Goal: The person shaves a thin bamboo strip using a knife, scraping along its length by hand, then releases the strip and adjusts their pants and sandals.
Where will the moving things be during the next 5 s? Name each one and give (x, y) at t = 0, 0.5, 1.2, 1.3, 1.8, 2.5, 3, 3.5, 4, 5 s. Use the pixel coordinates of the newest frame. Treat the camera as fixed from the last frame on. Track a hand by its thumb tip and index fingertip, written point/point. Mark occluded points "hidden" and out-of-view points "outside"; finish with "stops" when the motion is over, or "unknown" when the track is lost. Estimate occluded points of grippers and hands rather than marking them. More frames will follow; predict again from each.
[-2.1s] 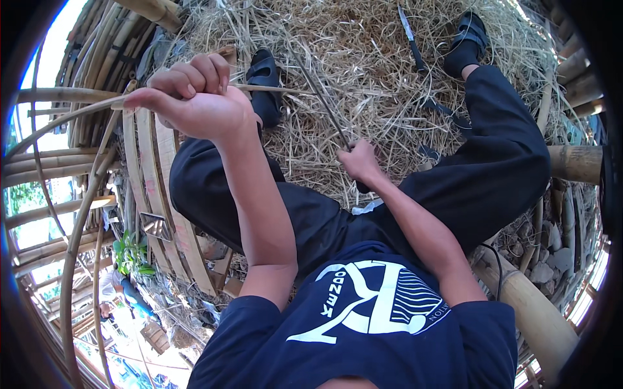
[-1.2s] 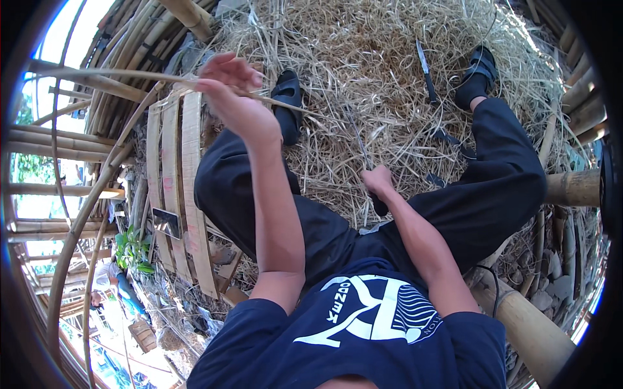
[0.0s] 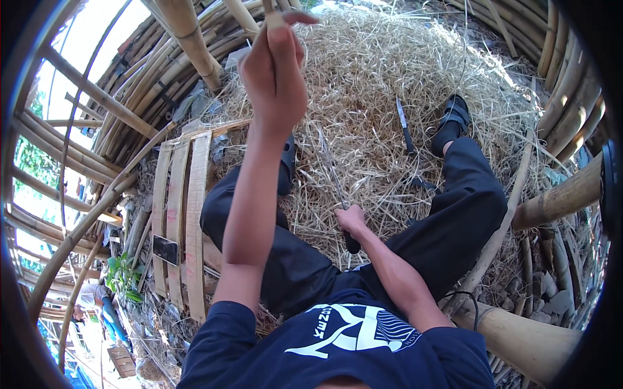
thin bamboo strip: (270, 12) (209, 13) (192, 45) (196, 46) (183, 57) (176, 65) (135, 86) (129, 93) (141, 90) (142, 79)
long black-handled knife: (339, 191) (337, 187) (318, 165) (316, 165) (318, 158) (317, 159) (335, 173) (334, 180) (335, 182) (324, 189)
left hand: (278, 25)/(308, 45) (210, 17)/(246, 20) (206, 51)/(230, 61) (213, 47)/(239, 60) (191, 62)/(223, 70) (179, 71)/(217, 73) (136, 91)/(180, 92) (126, 100)/(167, 97) (136, 94)/(178, 97) (132, 86)/(167, 99)
right hand: (338, 211)/(342, 220) (332, 204)/(341, 212) (323, 196)/(328, 205) (321, 194)/(327, 203) (315, 194)/(318, 205) (317, 195)/(320, 207) (331, 197)/(334, 206) (334, 201)/(337, 213) (335, 203)/(338, 214) (323, 207)/(328, 213)

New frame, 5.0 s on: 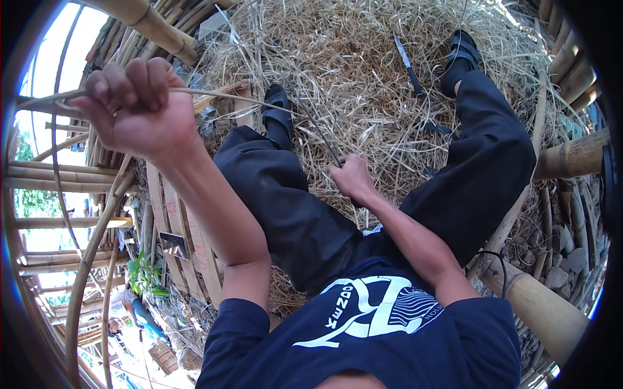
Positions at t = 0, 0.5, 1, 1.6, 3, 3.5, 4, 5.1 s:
thin bamboo strip: (70, 95) (74, 108) (74, 126) (67, 148) (119, 149) (224, 36) (271, 97) (202, 80)
long black-handled knife: (329, 146) (332, 142) (330, 142) (341, 140) (347, 124) (355, 100) (313, 66) (282, 60)
left hand: (66, 107)/(103, 104) (68, 113)/(105, 118) (69, 128)/(106, 133) (59, 155)/(93, 149) (131, 71)/(156, 70) (222, 46)/(228, 70) (255, 107)/(249, 121) (182, 82)/(190, 64)
right hand: (331, 166)/(338, 172) (333, 163)/(340, 171) (331, 160)/(337, 168) (342, 166)/(349, 174) (345, 157)/(347, 165) (348, 140)/(349, 152) (309, 96)/(308, 77) (288, 98)/(300, 95)

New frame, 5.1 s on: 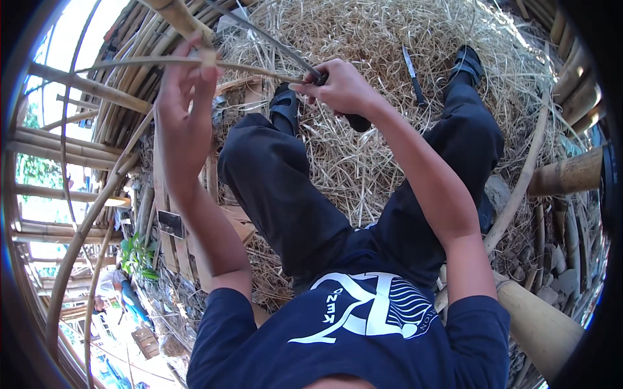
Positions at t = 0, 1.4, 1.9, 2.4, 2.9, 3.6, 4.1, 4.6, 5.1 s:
thin bamboo strip: (222, 64) outside (298, 29) outside outside outside stops
long black-handled knife: (295, 56) (345, 28) (350, 61) (338, 86) (333, 88) (340, 92) (338, 91) (340, 94) (344, 97)
left hand: (209, 59)/(216, 47) (414, 125)/(423, 108) outside outside/(277, 6) outside/(271, 21) outside/(281, 24) unknown
right hand: (296, 91)/(308, 91) (345, 58)/(354, 68) (335, 79)/(348, 77) (328, 109)/(340, 131) (332, 117)/(338, 136) (338, 121)/(342, 137) stops

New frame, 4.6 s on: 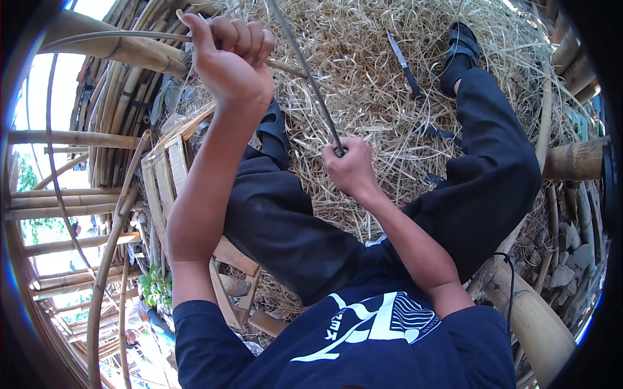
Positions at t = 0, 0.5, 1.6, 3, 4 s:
long black-handled knife: (324, 111) (328, 114) (344, 128) (369, 135) (367, 143)
right hand: (328, 145)/(331, 156) (331, 145)/(335, 157) (341, 150)/(343, 164) (363, 155)/(364, 164) (358, 163)/(364, 174)

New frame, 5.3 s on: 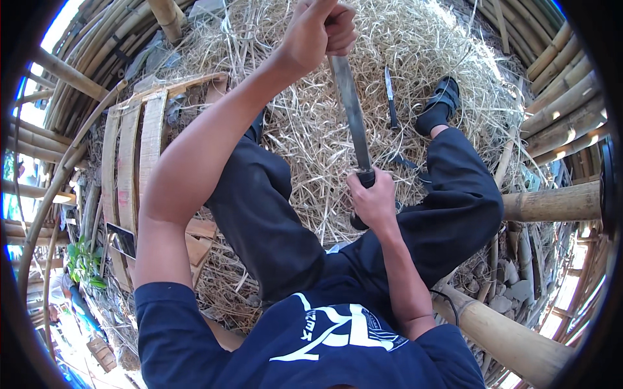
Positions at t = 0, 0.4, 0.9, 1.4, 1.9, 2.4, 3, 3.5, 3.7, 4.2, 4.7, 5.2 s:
thin bamboo strip: (333, 64) (329, 68) (336, 82) (334, 80) (336, 85) (334, 84) (334, 81) (332, 75) (335, 80) (336, 82) (332, 70) (330, 65)
long black-handled knife: (357, 131) (356, 130) (362, 135) (361, 133) (360, 141) (362, 134) (355, 144) (355, 137) (351, 145) (352, 145) (347, 149) (348, 153)
left hand: outside/(318, 31) outside/(315, 32) outside/(332, 34) outside/(333, 28) (354, 1)/(344, 32) outside/(337, 27) (350, 5)/(341, 35) outside/(329, 30) (351, 3)/(340, 33) (351, 5)/(336, 33) (337, 0)/(324, 29) outside/(315, 24)

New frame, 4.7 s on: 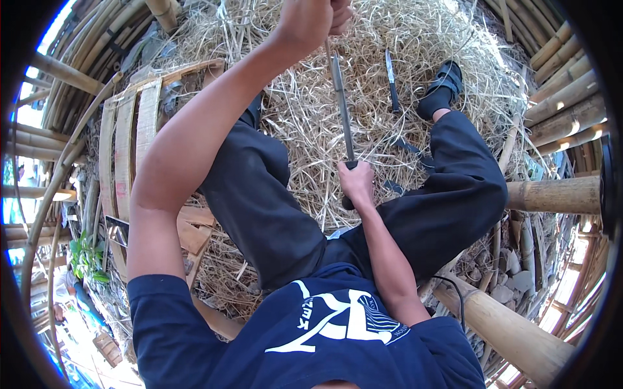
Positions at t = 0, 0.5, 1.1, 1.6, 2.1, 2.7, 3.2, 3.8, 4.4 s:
thin bamboo strip: (328, 49) (326, 43) (324, 39) (314, 35) (306, 35) (310, 31) (308, 31) (319, 34) (313, 40)
long black-handled knife: (347, 131) (348, 135) (347, 141) (336, 114) (332, 117) (332, 112) (338, 125) (339, 146) (337, 143)
left hand: outside/(319, 7) outside/(309, 2) outside/(298, 2) outside/(291, 0) outside outside outside outside/(322, 9) outside/(293, 5)
right hand: (342, 161)/(347, 172) (343, 163)/(347, 172) (340, 167)/(346, 174) (330, 150)/(335, 162) (328, 153)/(333, 162) (328, 144)/(333, 152) (331, 155)/(336, 163) (323, 169)/(323, 177) (331, 165)/(336, 175)

